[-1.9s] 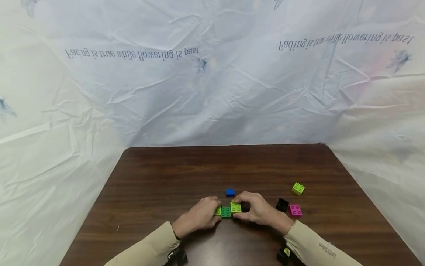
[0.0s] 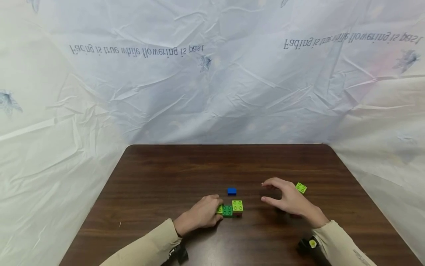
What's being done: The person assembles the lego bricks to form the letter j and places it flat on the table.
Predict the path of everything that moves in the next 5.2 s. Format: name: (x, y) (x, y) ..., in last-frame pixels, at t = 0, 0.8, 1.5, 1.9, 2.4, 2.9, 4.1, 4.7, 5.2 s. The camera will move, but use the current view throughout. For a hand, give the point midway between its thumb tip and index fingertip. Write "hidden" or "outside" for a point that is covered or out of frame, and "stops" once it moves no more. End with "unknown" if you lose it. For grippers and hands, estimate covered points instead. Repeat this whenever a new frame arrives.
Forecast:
pink lego brick: (298, 210) (298, 210) (298, 210) (298, 209) (298, 208) (298, 208) (288, 196) (275, 192) (264, 190)
right hand: (265, 195) (281, 196) (291, 206) (295, 209) (296, 210) (297, 210) (286, 199) (274, 195) (261, 194)

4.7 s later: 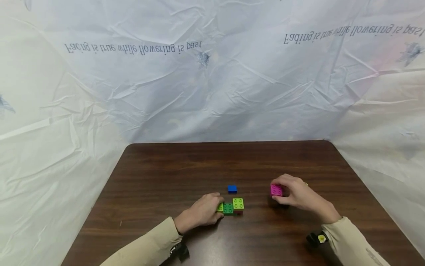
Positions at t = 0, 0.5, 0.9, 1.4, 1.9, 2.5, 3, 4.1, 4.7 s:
pink lego brick: (276, 191) (264, 188) (254, 189) (247, 191) (243, 195) (240, 198) (239, 200) stops
right hand: (275, 193) (262, 192) (251, 194) (244, 195) (240, 199) (237, 202) (236, 204) (236, 207) (236, 208)

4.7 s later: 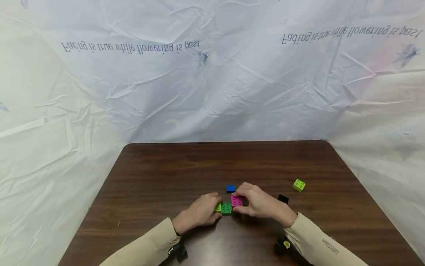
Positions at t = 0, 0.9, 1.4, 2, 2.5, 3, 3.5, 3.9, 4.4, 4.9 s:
right hand: (234, 207) (241, 197) (254, 189) (266, 187) (275, 188) (279, 193) (281, 199) stops

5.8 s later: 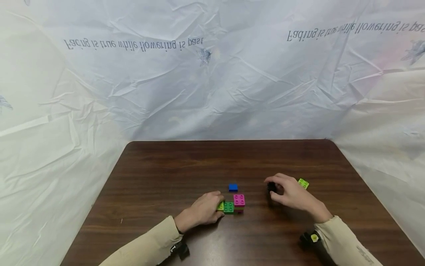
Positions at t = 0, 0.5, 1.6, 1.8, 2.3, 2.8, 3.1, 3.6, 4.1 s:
black lego brick: (272, 188) (261, 186) (240, 197) stops
right hand: (270, 189) (259, 189) (242, 201) (242, 201) (241, 203) (242, 206) (242, 205) (241, 206) (242, 198)

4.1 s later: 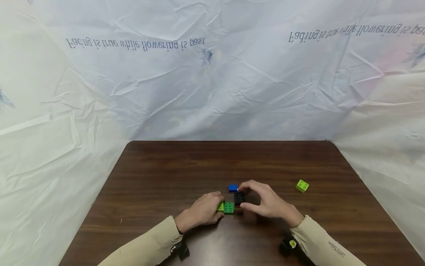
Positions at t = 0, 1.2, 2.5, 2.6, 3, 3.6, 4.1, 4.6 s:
lime green lego brick: (302, 186) (302, 186) (302, 186) (302, 186) (302, 186) (300, 183) (296, 181) (284, 176)
right hand: (242, 199) (277, 173) (301, 177) (301, 179) (301, 183) (300, 185) (297, 182) (285, 176)

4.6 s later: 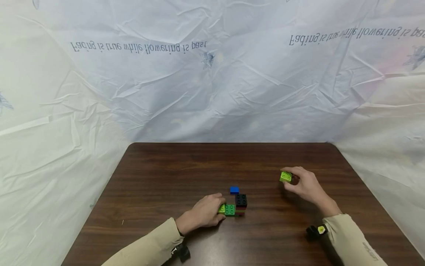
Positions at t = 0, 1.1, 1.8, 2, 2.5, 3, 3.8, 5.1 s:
lime green lego brick: (286, 177) (257, 184) (247, 190) (246, 193) (242, 198) stops
right hand: (286, 178) (255, 186) (246, 191) (244, 195) (240, 201) stops

